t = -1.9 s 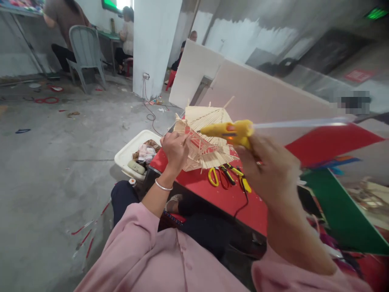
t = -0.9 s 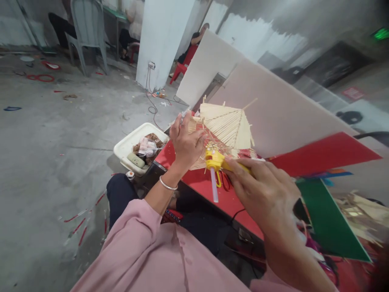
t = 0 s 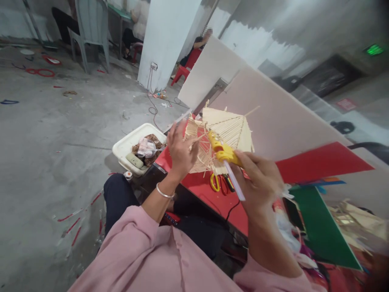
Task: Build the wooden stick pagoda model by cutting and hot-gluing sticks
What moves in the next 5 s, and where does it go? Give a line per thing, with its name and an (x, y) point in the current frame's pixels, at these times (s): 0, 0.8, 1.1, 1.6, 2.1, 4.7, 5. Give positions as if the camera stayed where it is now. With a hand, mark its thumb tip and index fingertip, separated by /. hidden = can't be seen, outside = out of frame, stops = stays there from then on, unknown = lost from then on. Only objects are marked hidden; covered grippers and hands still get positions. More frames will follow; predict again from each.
yellow hot glue gun: (224, 152) (215, 181) (259, 200) (251, 211) (257, 216) stops
thin wooden stick: (199, 139) (179, 148) hidden hidden hidden hidden hidden
left hand: (197, 140)/(196, 141) (177, 144)/(179, 152) unknown
right hand: (233, 163)/(234, 150) (227, 192)/(227, 183) (266, 211)/(256, 214) (258, 216)/(255, 217) (241, 205)/(243, 184) (210, 168)/(215, 156) (208, 174)/(214, 164)

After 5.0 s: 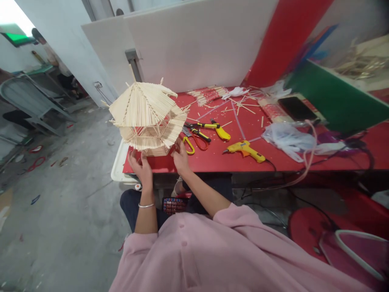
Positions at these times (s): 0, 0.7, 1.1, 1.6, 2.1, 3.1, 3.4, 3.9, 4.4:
left hand: (141, 153)/(134, 151) (141, 158)/(146, 160) (146, 157)/(147, 157) (128, 164)/(126, 162) (144, 182)/(65, 177) (151, 142)/(134, 132) (150, 146)/(134, 137) (136, 153)/(125, 146) (142, 152)/(133, 145)
right hand: (170, 150)/(173, 136) (170, 158)/(168, 155) (168, 164)/(165, 160) (160, 169)/(160, 173) (199, 177)/(226, 149) (169, 128)/(183, 103) (170, 126)/(181, 103) (169, 113)/(174, 97) (178, 117)/(181, 99)

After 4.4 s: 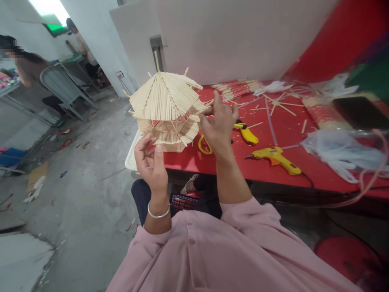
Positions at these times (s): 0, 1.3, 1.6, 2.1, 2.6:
left hand: (158, 146)/(149, 138) (147, 143)/(151, 140) (140, 147)/(143, 144) (148, 153)/(152, 148) (171, 144)/(170, 139)
right hand: (200, 112)/(206, 92) (153, 143)/(152, 129) (154, 136)/(151, 123) (163, 155)/(155, 145) (206, 139)/(203, 127)

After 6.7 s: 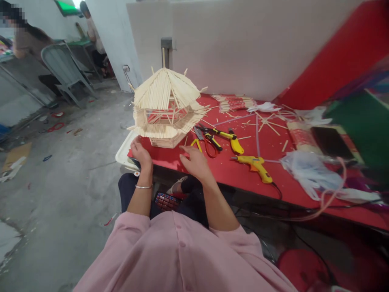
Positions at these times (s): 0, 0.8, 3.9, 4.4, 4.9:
scissors with yellow and red handles: (202, 141) (200, 142) (216, 117) stops
thin wooden stick: hidden (183, 156) hidden (205, 138) (205, 137)
right hand: (182, 155)/(178, 145) (197, 149)/(197, 142) (190, 137)/(190, 135) (216, 125)/(212, 126) (208, 119)/(210, 113)

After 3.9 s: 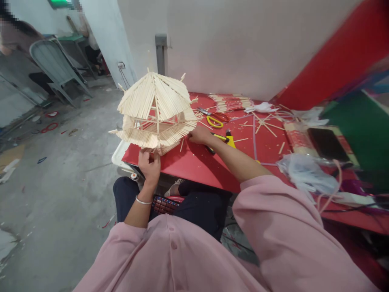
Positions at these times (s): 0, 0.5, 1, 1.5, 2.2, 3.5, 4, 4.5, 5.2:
yellow hot glue gun: (251, 166) (251, 166) (251, 166) (251, 166) (251, 166) (250, 165) (257, 154) (194, 100) (185, 101)
scissors with yellow and red handles: (213, 118) (210, 116) (211, 118) (223, 118) stops
thin wooden stick: hidden (201, 142) (201, 140) (202, 139) (203, 143) (156, 134) (154, 120) (154, 115) (155, 114)
left hand: (157, 149)/(157, 153) (202, 144)/(206, 141) (202, 142)/(204, 137) (203, 141)/(205, 138) (205, 144)/(208, 143) (159, 128)/(158, 136) (155, 118)/(152, 121) (154, 117)/(154, 117) (154, 115)/(153, 117)
right hand: (187, 139)/(187, 137) (213, 127)/(209, 128) (205, 120)/(207, 114) (205, 109)/(207, 108) (205, 106)/(206, 108) (253, 176)/(249, 172) (249, 170)/(242, 160) (192, 115)/(198, 104) (184, 115)/(193, 103)

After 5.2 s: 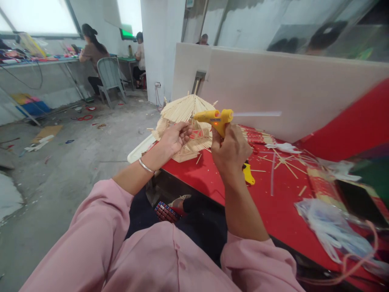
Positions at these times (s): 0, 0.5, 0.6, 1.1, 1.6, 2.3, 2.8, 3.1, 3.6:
yellow hot glue gun: (217, 119) (217, 119) (216, 119) (225, 120) (265, 197) stops
thin wooden stick: (190, 122) (189, 122) (189, 122) (190, 124) (215, 170) (216, 171) (215, 171) (219, 158) (224, 152)
left hand: (188, 124)/(188, 124) (186, 123)/(187, 122) (187, 123)/(187, 123) (185, 125)/(185, 125) (212, 172)/(213, 174) (211, 168)/(211, 171) (211, 167)/(212, 171) (220, 158)/(223, 160) (226, 151)/(229, 152)
right hand: (214, 129)/(222, 123) (213, 128)/(221, 122) (213, 128)/(221, 122) (220, 130)/(227, 123) (270, 201)/(268, 206) (224, 179)/(221, 174) (214, 178)/(210, 173) (219, 189)/(213, 182) (277, 161)/(274, 159)

